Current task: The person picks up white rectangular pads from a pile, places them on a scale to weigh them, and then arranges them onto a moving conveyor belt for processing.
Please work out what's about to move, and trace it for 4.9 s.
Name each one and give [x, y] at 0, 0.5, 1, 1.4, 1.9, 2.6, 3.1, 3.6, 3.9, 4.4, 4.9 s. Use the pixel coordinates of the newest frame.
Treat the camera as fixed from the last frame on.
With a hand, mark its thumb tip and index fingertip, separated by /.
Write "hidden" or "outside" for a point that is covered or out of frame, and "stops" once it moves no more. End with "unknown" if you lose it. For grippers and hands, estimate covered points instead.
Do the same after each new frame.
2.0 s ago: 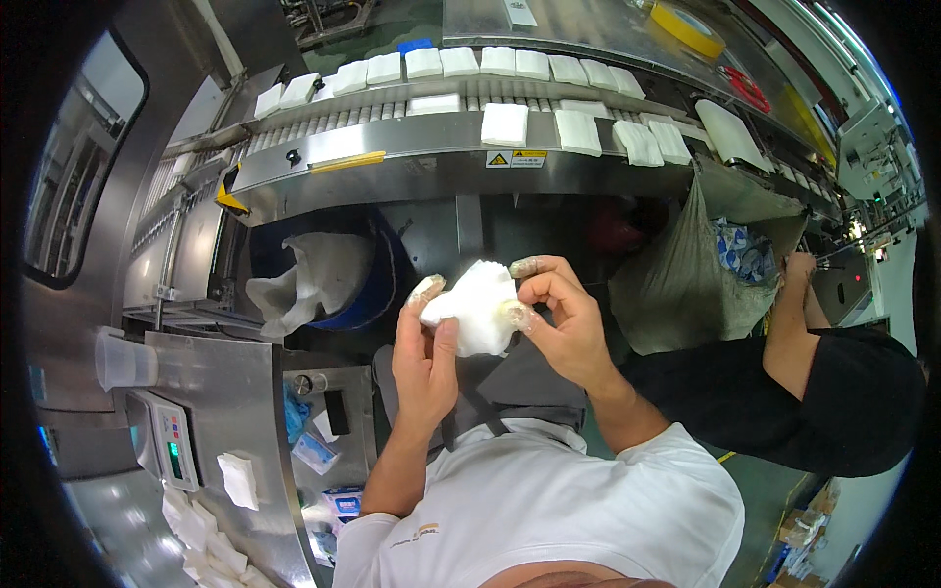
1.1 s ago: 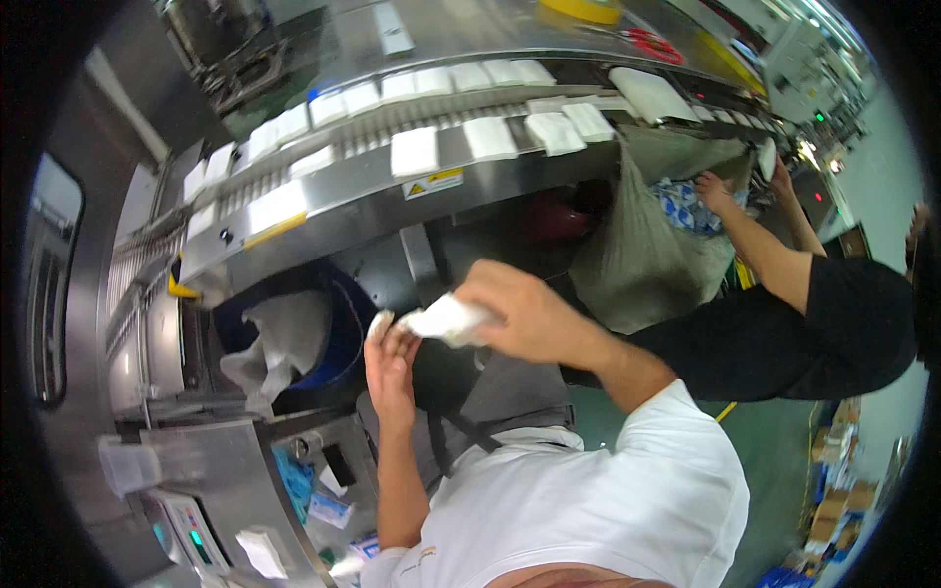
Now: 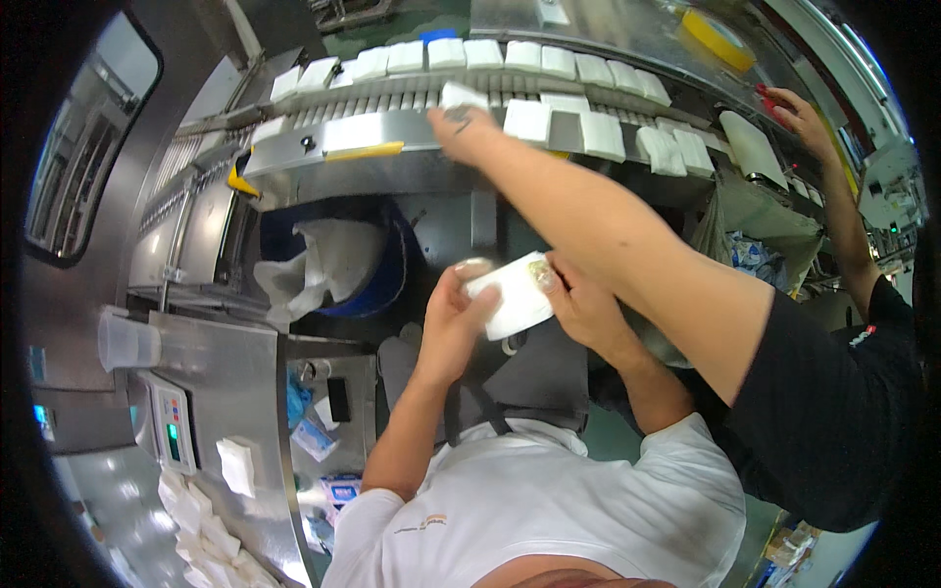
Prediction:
white folded pad: [512, 295] [474, 291] [446, 84] [387, 109] [387, 109] hidden hidden hidden hidden hidden hidden
white folded pad: hidden hidden hidden hidden hidden [466, 74] [398, 88] [388, 87] [382, 107] [382, 107] hidden
left hand: [491, 288]/[485, 270] [458, 279]/[452, 264] [430, 87]/[414, 75] [351, 91]/[318, 89] [406, 281]/[394, 268] [409, 368]/[397, 357] stops
right hand: [540, 272]/[539, 266] [492, 280]/[491, 270] [468, 74]/[467, 82] [428, 72]/[442, 83] [412, 98]/[425, 97] [464, 64]/[464, 63] [400, 76]/[406, 79] [396, 75]/[400, 77] [421, 82]/[437, 58] [457, 142]/[451, 116] [542, 72]/[552, 77]

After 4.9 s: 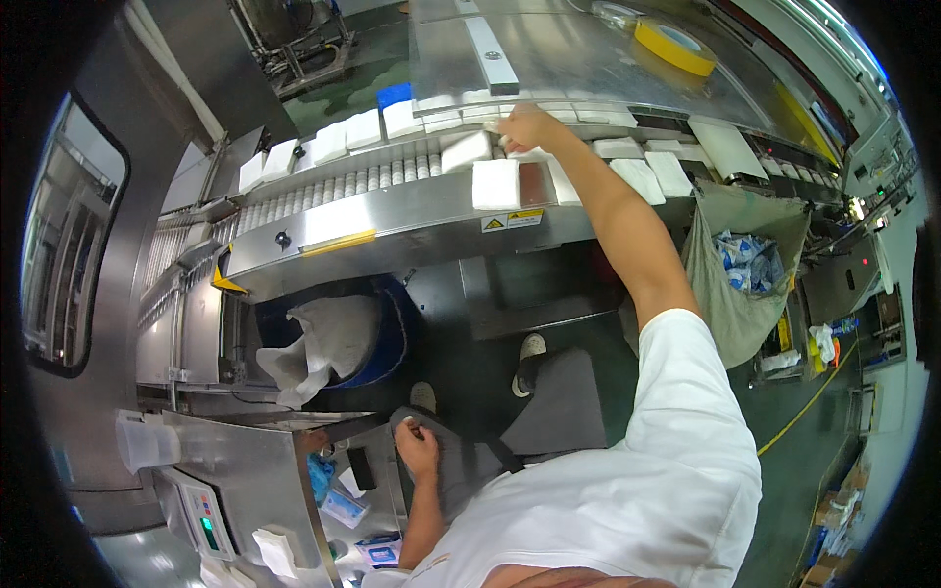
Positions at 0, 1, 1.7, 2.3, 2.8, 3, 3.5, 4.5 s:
white folded pad: [275, 551] [275, 551] [275, 551] [303, 454] [436, 420] [496, 392] [555, 367] [592, 330]
left hand: [422, 431]/[413, 425] [342, 496]/[335, 486] [281, 559]/[264, 562] [299, 463]/[283, 448] [400, 426]/[379, 383] [456, 399]/[432, 369] [538, 370]/[519, 335] [563, 337]/[557, 302]
right hand: [500, 121]/[510, 124] [404, 374]/[402, 353] [324, 394]/[320, 396] [315, 457]/[311, 448] [436, 422]/[429, 392] [500, 393]/[497, 370] [562, 366]/[554, 342] [598, 324]/[609, 303]

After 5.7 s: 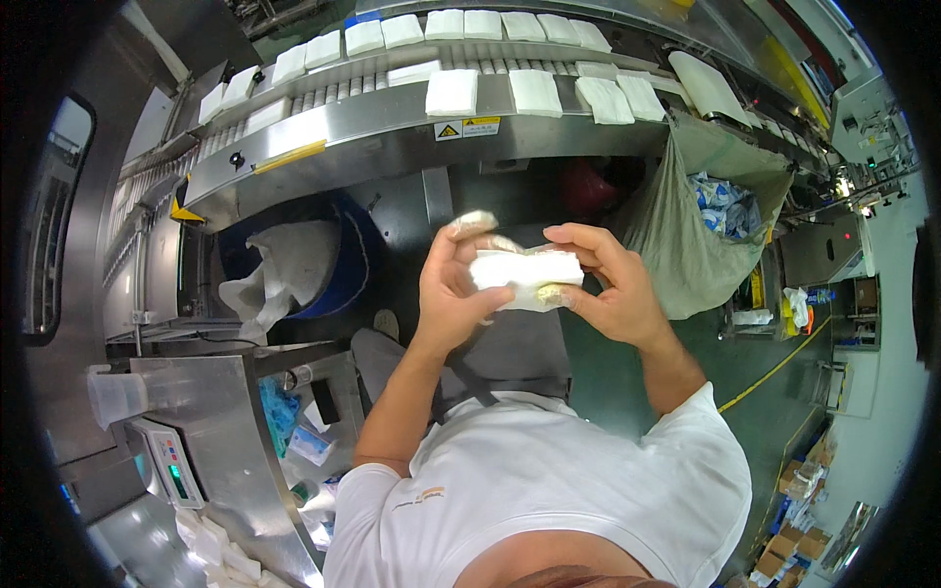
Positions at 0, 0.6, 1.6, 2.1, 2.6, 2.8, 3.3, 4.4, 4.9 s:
white folded pad: [525, 278] [510, 255] [470, 261] [473, 277] [475, 269] [466, 255] [411, 77] hidden hidden
white folded pad: hidden hidden hidden hidden hidden hidden hidden [318, 100] [304, 142]
left hand: [509, 295]/[482, 218] [493, 258]/[456, 222] [457, 250]/[447, 225] [459, 266]/[450, 240] [450, 260]/[442, 234] [446, 248]/[437, 221] [392, 82]/[374, 79] [368, 346]/[353, 337] [306, 249]/[309, 221]
right hand: [559, 289]/[558, 227] [545, 253]/[546, 226] [519, 300]/[516, 258] [530, 312]/[537, 288] [519, 350]/[514, 234] [495, 271]/[492, 224] [439, 67]/[434, 74] [322, 96]/[343, 87] [315, 133]/[313, 121]

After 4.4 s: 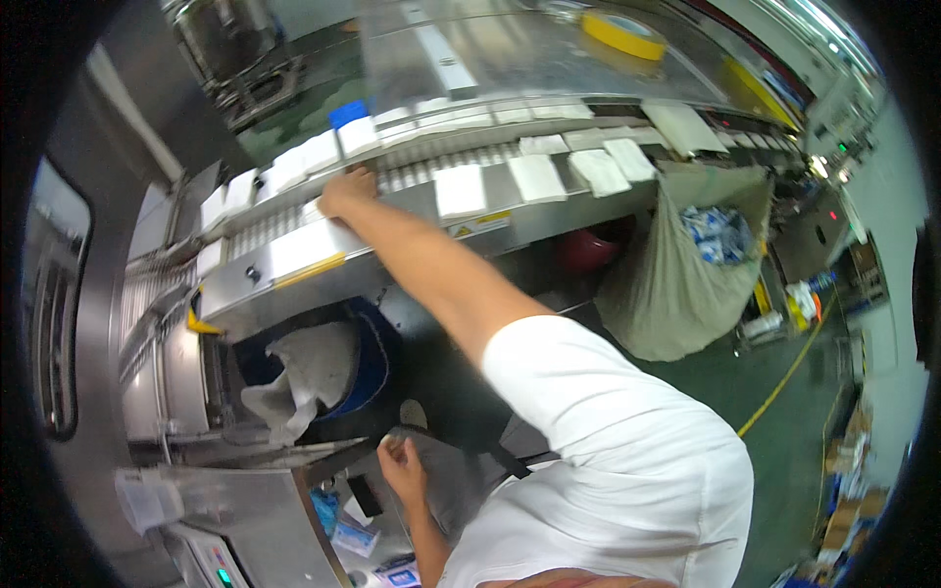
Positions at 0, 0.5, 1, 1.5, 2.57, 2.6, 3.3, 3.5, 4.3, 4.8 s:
white folded pad: [316, 210] [323, 265] [394, 349] [346, 327] [483, 157] [483, 157] hidden hidden hidden hidden
white folded pad: hidden hidden hidden hidden hidden hidden hidden hidden outside [376, 520]
left hand: [407, 445]/[391, 439] [344, 372]/[339, 340] [364, 360]/[343, 346] [337, 337]/[309, 324] [462, 423]/[445, 408] [466, 427]/[448, 411] outside/[389, 587] outside outside [383, 551]/[352, 524]
right hand: [318, 205]/[337, 193] [333, 256]/[326, 241] [397, 344]/[376, 324] [368, 302]/[356, 294] [457, 307]/[454, 288] [460, 316]/[456, 298] [344, 467]/[332, 467] [305, 538]/[298, 534] [322, 585]/[317, 583] [405, 543]/[360, 514]

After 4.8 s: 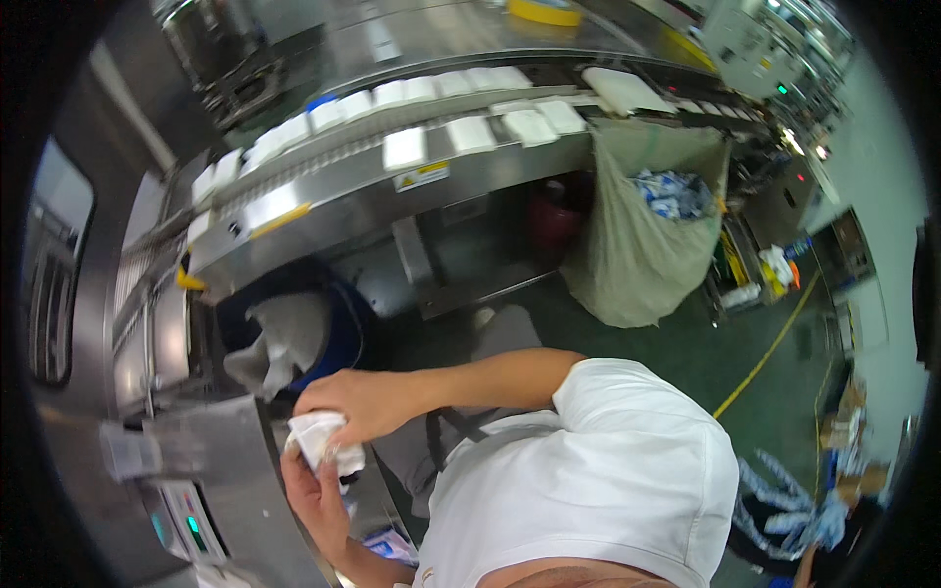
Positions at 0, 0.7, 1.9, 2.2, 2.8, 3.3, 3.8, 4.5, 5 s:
white folded pad: [325, 441] [481, 298] [403, 230] [347, 135] [387, 143] hidden hidden hidden hidden
white folded pad: hidden hidden hidden hidden hidden [316, 171] [374, 142] [308, 247] [317, 254]
left hand: [325, 465]/[300, 438] [476, 313]/[448, 272] [389, 235]/[360, 209] [329, 144]/[309, 132] [270, 189]/[248, 183] [379, 385]/[362, 373] [396, 406]/[380, 397] [292, 281]/[294, 265] [307, 265]/[284, 255]
right hand: [342, 453]/[305, 420] [499, 279]/[486, 257] [413, 201]/[412, 205] [357, 123]/[359, 130] [391, 112]/[400, 115] [341, 151]/[353, 149] [359, 140]/[373, 137] [311, 235]/[313, 214] [330, 248]/[324, 241]

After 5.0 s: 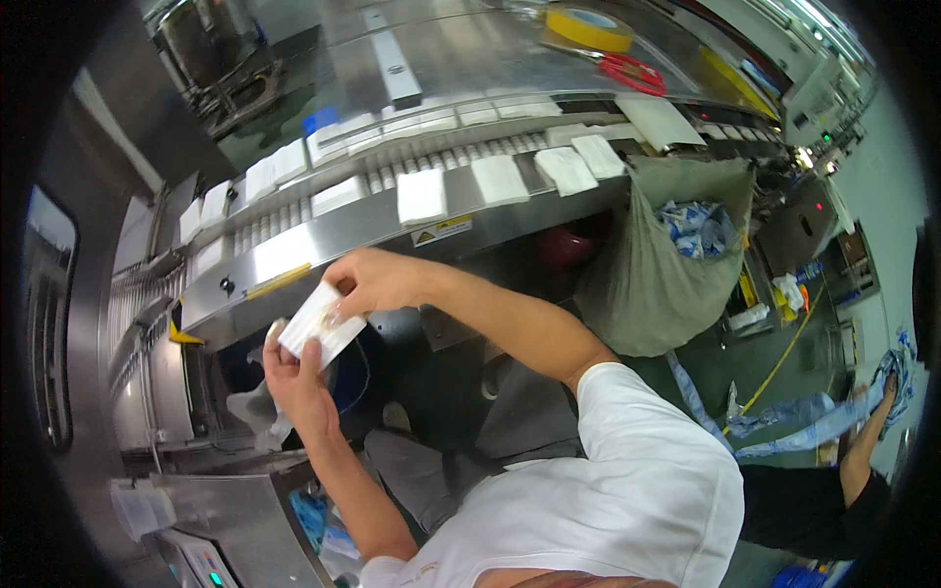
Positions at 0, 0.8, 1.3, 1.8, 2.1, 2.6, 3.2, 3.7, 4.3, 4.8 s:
white folded pad: [322, 326] [384, 177] hidden hidden hidden hidden hidden hidden hidden hidden
white folded pad: hidden hidden hidden hidden hidden outside outside hidden [328, 533] [388, 402]
white folded pad: hidden hidden hidden hidden hidden outside outside hidden outside [243, 543]
left hand: [312, 340]/[284, 323] [362, 396]/[342, 382] [399, 422]/[378, 406] outside outside outside outside unknown
right hand: [337, 322]/[329, 309] [316, 192]/[327, 199] [423, 301]/[415, 283] [276, 481]/[267, 476] [284, 581]/[279, 577] [296, 586]/[295, 584] outside outside [331, 532]/[304, 504] [402, 406]/[384, 379]

